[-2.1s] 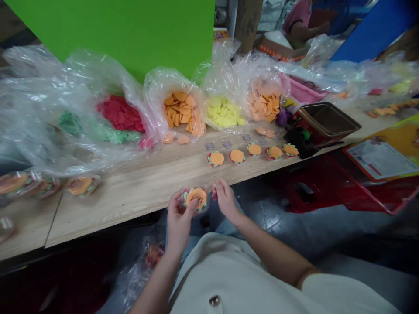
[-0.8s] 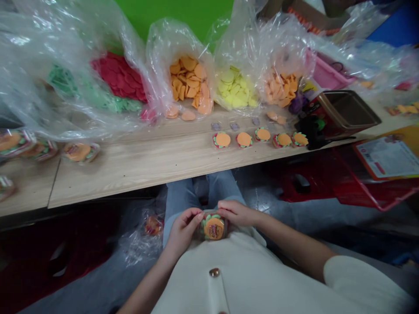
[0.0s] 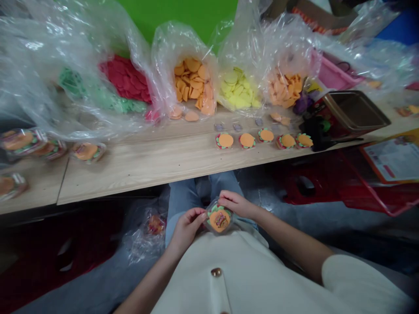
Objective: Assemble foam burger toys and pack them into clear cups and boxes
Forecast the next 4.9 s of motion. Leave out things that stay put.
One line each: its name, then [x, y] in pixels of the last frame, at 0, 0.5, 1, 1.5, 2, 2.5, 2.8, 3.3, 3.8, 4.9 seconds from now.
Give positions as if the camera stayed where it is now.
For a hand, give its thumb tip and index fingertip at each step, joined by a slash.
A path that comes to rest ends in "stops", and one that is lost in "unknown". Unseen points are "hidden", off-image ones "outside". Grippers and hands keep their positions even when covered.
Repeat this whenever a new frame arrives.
foam burger in clear clamshell box: [219, 219] [216, 220] [205, 188] [210, 212] [203, 233] [208, 194] [229, 167] [221, 158] [214, 150] [194, 151]
left hand: [208, 215]/[207, 216] [219, 221]/[215, 205] [207, 184]/[200, 179] [203, 203]/[203, 199] [205, 224]/[207, 224] [201, 176]/[206, 179] [235, 167]/[233, 159] unknown
right hand: [218, 201]/[223, 206] [214, 206]/[219, 211] [219, 183]/[218, 190] [220, 200]/[223, 205] [210, 229]/[213, 231] [223, 188]/[223, 194] [249, 172]/[247, 176] [337, 130]/[338, 133] [336, 146]/[329, 151] [219, 168]/[217, 170]

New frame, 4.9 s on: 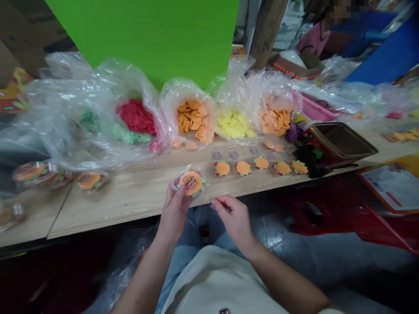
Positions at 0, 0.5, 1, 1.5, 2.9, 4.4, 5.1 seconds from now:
foam burger in clear clamshell box: [191, 183] [126, 193] [122, 191] stops
foam burger in clear clamshell box: [222, 168] [222, 168] [222, 168] [220, 170] [214, 219] [208, 224] [204, 215]
left hand: [186, 186]/[186, 176] [104, 194]/[112, 192] unknown
right hand: [214, 201]/[212, 202] [167, 251]/[167, 252] [220, 176]/[218, 179] [218, 145]/[217, 144] [213, 201]/[216, 205] [217, 205]/[220, 216] [220, 201]/[219, 206]

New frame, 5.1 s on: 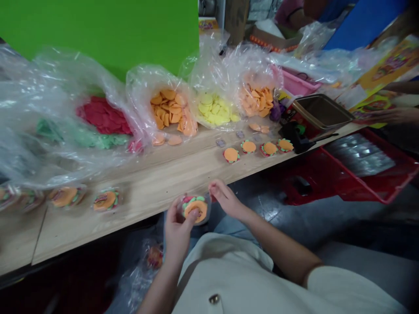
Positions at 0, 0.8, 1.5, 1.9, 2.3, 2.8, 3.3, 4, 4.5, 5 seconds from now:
foam burger in clear clamshell box: [195, 209] [213, 259] [204, 222] [200, 199] [198, 202] [198, 198] [209, 182] [221, 158] [227, 156] [215, 163]
left hand: [197, 211]/[185, 198] [203, 252]/[204, 249] [188, 224]/[188, 223] [187, 204]/[185, 204] [189, 201]/[189, 191] [198, 201]/[191, 193] [204, 180]/[203, 177] [218, 153]/[220, 151] [221, 150]/[226, 150] [212, 162]/[208, 160]
right hand: [209, 193]/[209, 197] [218, 246]/[223, 248] [217, 221]/[221, 226] [214, 198]/[213, 203] [208, 190]/[212, 196] [212, 191]/[212, 200] [228, 181]/[227, 187] [315, 135]/[314, 138] unknown

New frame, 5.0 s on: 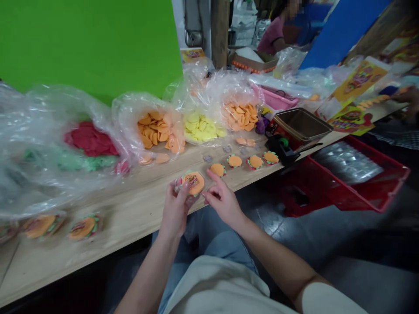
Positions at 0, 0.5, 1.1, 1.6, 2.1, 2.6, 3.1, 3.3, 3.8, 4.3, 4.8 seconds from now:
foam burger in clear clamshell box: [192, 184] [187, 185] [191, 192] [198, 250] [206, 286] [206, 295] [203, 288] [203, 287] [194, 263] [190, 234] [187, 227]
left hand: [187, 184]/[187, 181] [174, 189]/[173, 185] [173, 199]/[172, 187] [179, 261]/[173, 246] [176, 295]/[177, 288] [179, 292]/[183, 290] [176, 286]/[178, 293] [173, 278]/[175, 289] [180, 265]/[185, 254] [173, 240]/[175, 234] [169, 237]/[170, 234]
right hand: [204, 194]/[207, 172] [201, 203]/[203, 190] [177, 216]/[173, 222] [180, 242]/[182, 239] [200, 279]/[202, 277] [204, 284]/[208, 288] [197, 278]/[204, 282] [197, 274]/[203, 278] [189, 251]/[196, 258] [188, 235]/[192, 242] [185, 243]/[193, 242]

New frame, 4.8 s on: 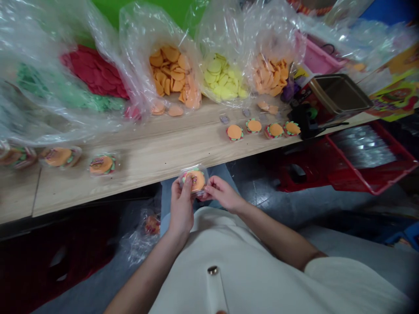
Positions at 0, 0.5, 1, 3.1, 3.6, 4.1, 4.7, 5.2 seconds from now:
foam burger in clear clamshell box: [194, 181] [190, 174] [189, 173] [39, 193] stops
foam burger in clear clamshell box: [234, 133] [234, 133] [234, 133] [234, 133] [218, 153] [200, 153] [206, 197] [199, 227]
left hand: [190, 180]/[188, 179] [188, 176]/[187, 174] [181, 172]/[185, 169] [200, 154]/[200, 153] [209, 156]/[208, 148] [192, 162]/[194, 155] [194, 188]/[197, 189] [186, 224]/[192, 219]
right hand: [205, 187]/[209, 189] [199, 184]/[201, 185] [202, 174]/[204, 177] [228, 107]/[225, 103] [218, 124]/[221, 124] [209, 157]/[205, 154] [205, 180]/[208, 185] unknown

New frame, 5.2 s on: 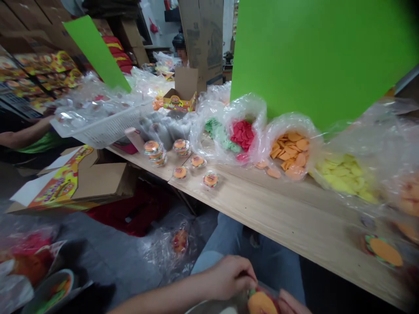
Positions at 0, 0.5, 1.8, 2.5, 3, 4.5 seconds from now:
foam burger in clear clamshell box: [262, 304] [265, 291] [296, 256] [278, 300] [277, 290] [277, 303]
left hand: [254, 285]/[259, 286] [259, 266]/[262, 271] [289, 245]/[285, 239] [266, 272]/[261, 274] [275, 264]/[271, 265] [268, 286]/[263, 282]

